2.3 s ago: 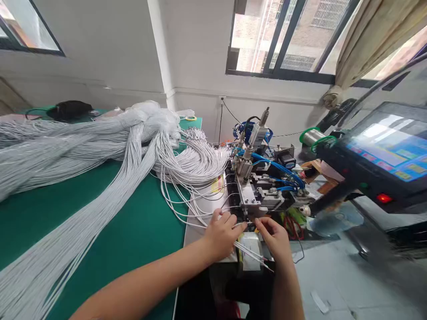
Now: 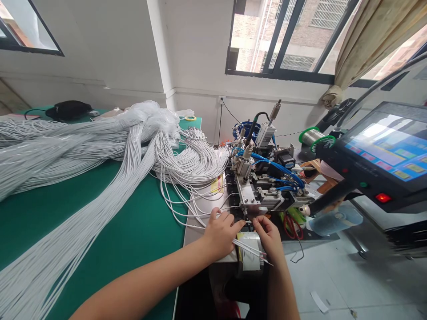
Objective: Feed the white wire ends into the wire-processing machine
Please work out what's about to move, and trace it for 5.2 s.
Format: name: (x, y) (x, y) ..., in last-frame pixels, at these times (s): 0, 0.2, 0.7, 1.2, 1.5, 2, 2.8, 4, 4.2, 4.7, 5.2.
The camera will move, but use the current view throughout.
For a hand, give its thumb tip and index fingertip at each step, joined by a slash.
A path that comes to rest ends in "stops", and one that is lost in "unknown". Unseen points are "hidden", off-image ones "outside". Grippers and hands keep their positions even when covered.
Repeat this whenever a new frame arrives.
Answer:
left hand: (233, 234)/(243, 223) (234, 234)/(244, 222) (233, 234)/(245, 222) (234, 231)/(249, 221) (234, 234)/(241, 222) (233, 231)/(242, 218) (242, 231)/(240, 233) (244, 238)/(248, 239) (239, 230)/(247, 229) (237, 228)/(244, 224) (235, 228)/(244, 224)
right hand: (253, 220)/(255, 227) (253, 220)/(255, 227) (253, 219)/(256, 229) (252, 219)/(255, 229) (262, 228)/(261, 236) (260, 254)/(263, 262) (261, 231)/(260, 236) (260, 226)/(259, 231) (260, 222)/(259, 227) (255, 220)/(254, 226) (254, 221)/(253, 227)

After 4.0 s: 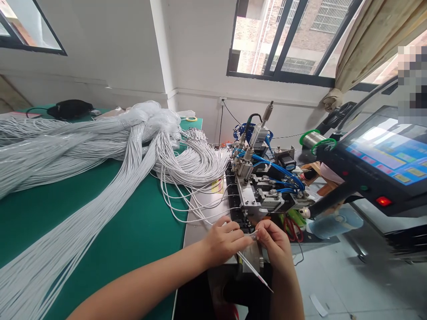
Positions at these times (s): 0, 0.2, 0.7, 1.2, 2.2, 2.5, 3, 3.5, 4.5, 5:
left hand: (244, 240)/(249, 241) (240, 232)/(247, 231) (237, 229)/(244, 225) (235, 230)/(244, 226) (231, 234)/(244, 225) (231, 234)/(244, 225) (231, 232)/(243, 223) (233, 233)/(249, 223) (232, 230)/(243, 221) (235, 231)/(247, 230)
right hand: (260, 228)/(259, 233) (260, 224)/(259, 229) (255, 221)/(254, 228) (254, 223)/(253, 228) (254, 224)/(254, 229) (255, 224)/(253, 229) (253, 222)/(255, 229) (252, 220)/(255, 229) (265, 241)/(262, 248) (262, 242)/(261, 247)

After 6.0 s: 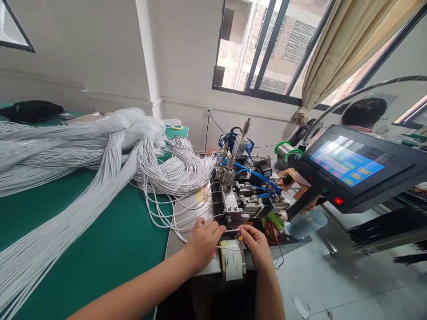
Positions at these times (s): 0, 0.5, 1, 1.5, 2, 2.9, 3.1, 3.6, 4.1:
small bunch of white wires: (220, 242) (219, 247) (220, 248) (219, 249) (219, 249) (222, 236) (223, 237) (222, 233) (221, 231)
left hand: (213, 239)/(223, 233) (214, 244)/(229, 229) (215, 241)/(233, 228) (215, 242)/(227, 229) (215, 238)/(226, 228) (223, 237)/(229, 236) (222, 236)/(228, 235) (220, 235)/(228, 232) (217, 238)/(229, 229)
right hand: (241, 229)/(238, 230) (236, 226)/(238, 233) (236, 226)/(239, 234) (238, 227)/(239, 235) (243, 259)/(240, 255) (241, 230)/(238, 233) (240, 229)/(238, 232) (239, 231)/(238, 234) (236, 227)/(238, 234)

